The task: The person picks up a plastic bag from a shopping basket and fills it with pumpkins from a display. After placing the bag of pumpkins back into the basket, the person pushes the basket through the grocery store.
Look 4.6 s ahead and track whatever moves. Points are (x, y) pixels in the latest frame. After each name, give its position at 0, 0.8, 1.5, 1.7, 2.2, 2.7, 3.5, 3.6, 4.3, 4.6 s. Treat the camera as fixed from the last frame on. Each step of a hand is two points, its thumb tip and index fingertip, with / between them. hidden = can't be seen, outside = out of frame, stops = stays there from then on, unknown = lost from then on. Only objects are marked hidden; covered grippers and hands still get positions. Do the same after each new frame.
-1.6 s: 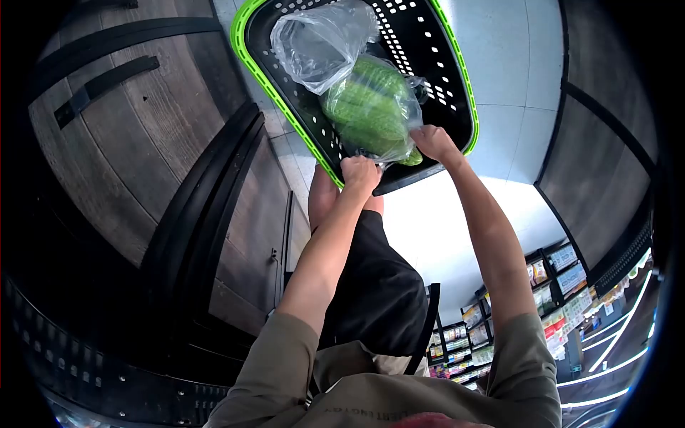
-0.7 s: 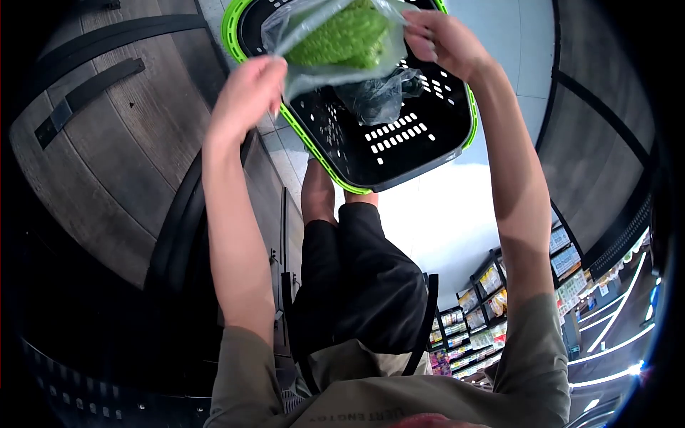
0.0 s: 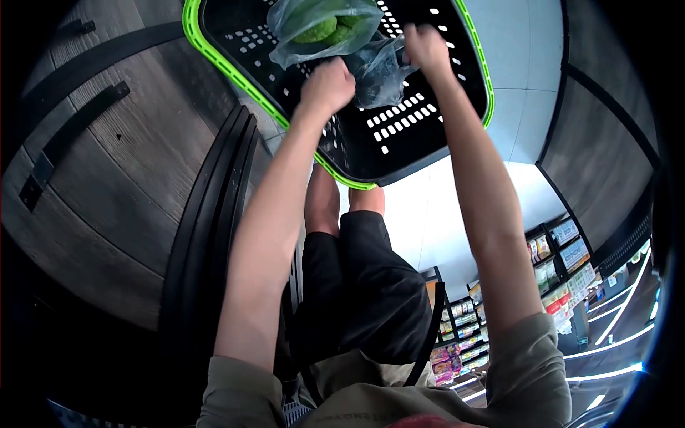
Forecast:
clear plastic bag of pumpkins: (379, 73) (398, 72) (407, 99) (427, 141) outside outside outside outside outside outside
dark green pumpkin: hidden hidden (409, 82) (428, 122) outside outside outside outside outside outside
dark green pumpkin: hidden hidden (376, 83) (387, 126) outside outside outside outside outside outside
left hand: (347, 72)/(342, 72) (390, 62)/(379, 49) (360, 78)/(363, 62) (359, 136)/(364, 108) outside outside outside outside outside outside
right hand: (403, 29)/(407, 42) (390, 84)/(392, 92) (431, 131)/(434, 138) (466, 186)/(475, 191) outside unknown

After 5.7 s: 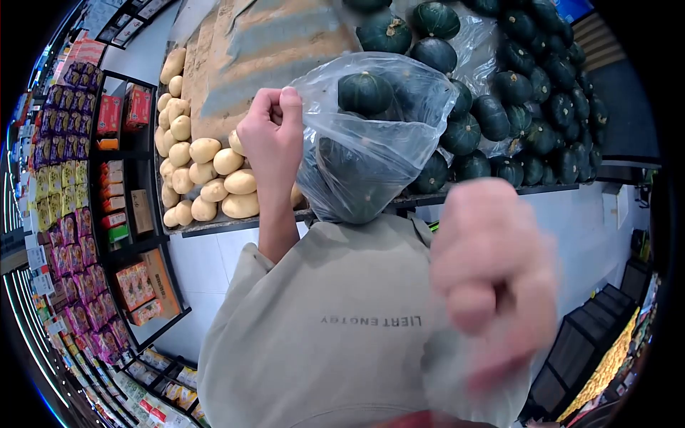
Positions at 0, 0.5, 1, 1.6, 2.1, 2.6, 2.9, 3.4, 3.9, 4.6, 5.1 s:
clear plastic bag of pumpkins: (366, 135) (370, 139) (378, 135) (381, 137) (380, 145) (386, 142) (387, 145) (396, 147) (398, 152) (386, 147) (379, 154)
dark green pumpkin: (365, 93) (363, 93) (367, 90) (509, 81) (472, 74) stops
dark green pumpkin: (345, 155) hidden hidden (371, 120) (368, 131) (372, 130) (376, 133) (383, 131) (386, 135) (377, 131) (377, 134)
left hand: (290, 90)/(293, 103) (306, 109)/(309, 121) (308, 105)/(317, 116) (295, 107)/(305, 121) (312, 126)/(317, 137) (315, 121)/(319, 133) (319, 123)/(323, 135) (332, 125)/(336, 136) (346, 118)/(351, 128) (329, 113)/(336, 127) (324, 126)/(326, 142)
right hand: (431, 264)/(442, 268) (356, 103)/(384, 70) (355, 101)/(381, 67) (516, 82)/(517, 72) (465, 74)/(486, 61) (488, 82)/(505, 68) (431, 116)/(418, 102) (383, 123)/(362, 100) (382, 132)/(359, 102) (463, 232)/(457, 221) (455, 229)/(451, 228)

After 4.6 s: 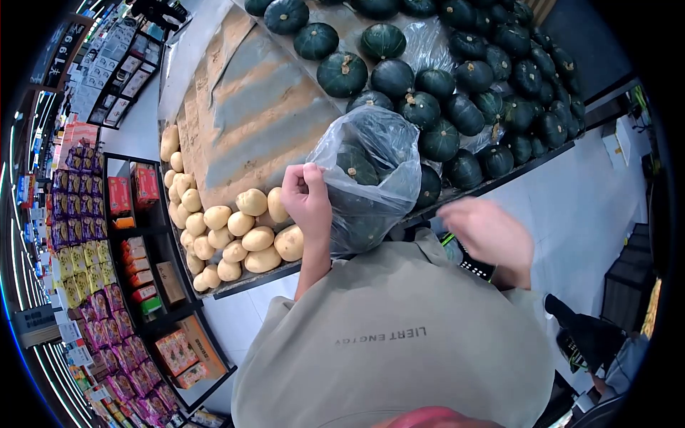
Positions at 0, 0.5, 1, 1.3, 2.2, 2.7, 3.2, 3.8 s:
dark green pumpkin: (354, 167) (354, 170) (353, 166) (353, 179) (366, 167) (363, 172) (372, 169) (396, 156)
left hand: (309, 164)/(319, 175) (308, 176)/(314, 189) (311, 183)/(316, 195) (322, 182)/(323, 196) (320, 182)/(325, 192) (318, 194)/(323, 204) (324, 191)/(329, 201) (322, 186)/(329, 197)
right hand: (457, 233)/(450, 225) (447, 233)/(444, 232) (351, 182)/(362, 148) (348, 204)/(342, 148) (372, 180)/(378, 135) (358, 198)/(368, 136) (374, 180)/(372, 133) (413, 135)/(391, 122)

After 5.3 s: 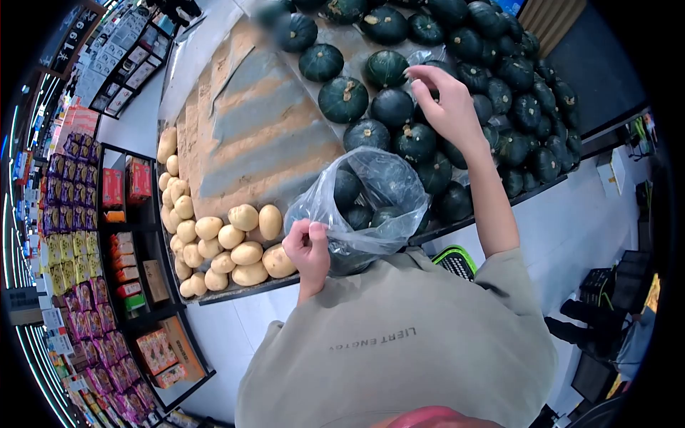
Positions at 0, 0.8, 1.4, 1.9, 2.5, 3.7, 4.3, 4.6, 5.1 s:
clear plastic bag of pumpkins: (359, 208) (365, 208) (373, 209) (374, 206) (374, 207) (364, 209) (358, 211) (356, 211) (352, 212)
dark green pumpkin: (387, 220) (364, 222) (443, 177) (488, 179) (500, 167) (494, 168) stops
left hand: (316, 222)/(322, 230) (331, 222)/(336, 231) (321, 215)/(326, 228) (319, 214)/(324, 226) (322, 214)/(326, 226) (327, 224)/(329, 234) (326, 227)/(324, 238) (315, 225)/(316, 235) (310, 203)/(312, 216)
right hand: (417, 90)/(414, 79) (389, 249)/(379, 222) (459, 199)/(444, 150) (514, 184)/(497, 154) (491, 178)/(507, 152) (408, 209)/(398, 190) (336, 206)/(345, 183) (341, 205)/(341, 178) (336, 202)/(328, 168)

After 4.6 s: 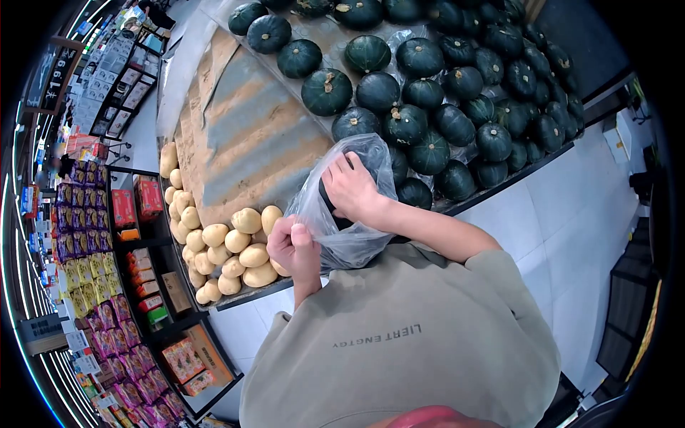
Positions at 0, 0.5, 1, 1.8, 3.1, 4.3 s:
dark green pumpkin: (336, 190) (338, 175) (370, 178) (459, 119) (504, 92) (504, 92)
left hand: (301, 222)/(306, 232) (296, 200)/(301, 213) (290, 202)/(298, 215) (294, 206)/(301, 221) (305, 214)/(314, 225) (309, 246)/(313, 245)
right hand: (337, 198)/(334, 171) (331, 196)/(317, 163) (379, 194)/(371, 148) (453, 142)/(492, 91) (436, 132)/(433, 119) (369, 234)/(372, 219)

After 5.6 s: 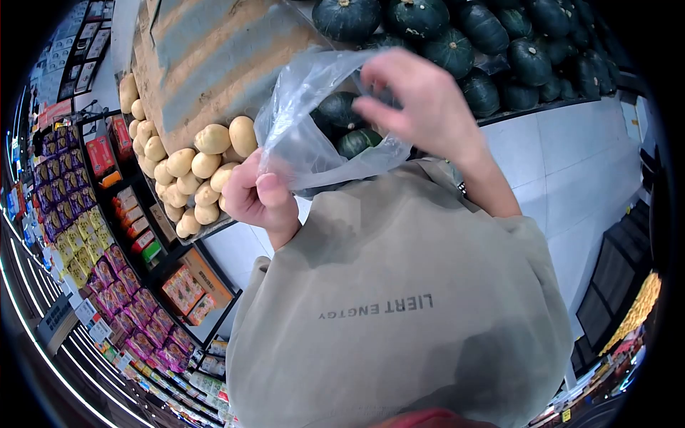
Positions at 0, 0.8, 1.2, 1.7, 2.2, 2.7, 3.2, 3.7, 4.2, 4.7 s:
clear plastic bag of pumpkins: (330, 123) (330, 156) (323, 152) (336, 142) (320, 140) (320, 136) (331, 141) (316, 148) (304, 182) (323, 168)
dark green pumpkin: (314, 126) (291, 181) (300, 159) (340, 136) (393, 110) (457, 85) (512, 7) hidden hidden hidden
left hand: (268, 178)/(275, 174) (246, 246)/(252, 221) (257, 219)/(266, 208) (268, 223)/(277, 208) (253, 205)/(266, 190) (237, 197)/(257, 180) (229, 202)/(247, 194) (231, 202)/(251, 195) (254, 249)/(267, 224) (249, 250)/(263, 226)
right hand: (373, 107)/(379, 74) (377, 54)/(397, 60) (357, 124)/(356, 101) (283, 145)/(272, 129) (284, 170)/(275, 147) (492, 172)/outside (589, 30)/outside unknown

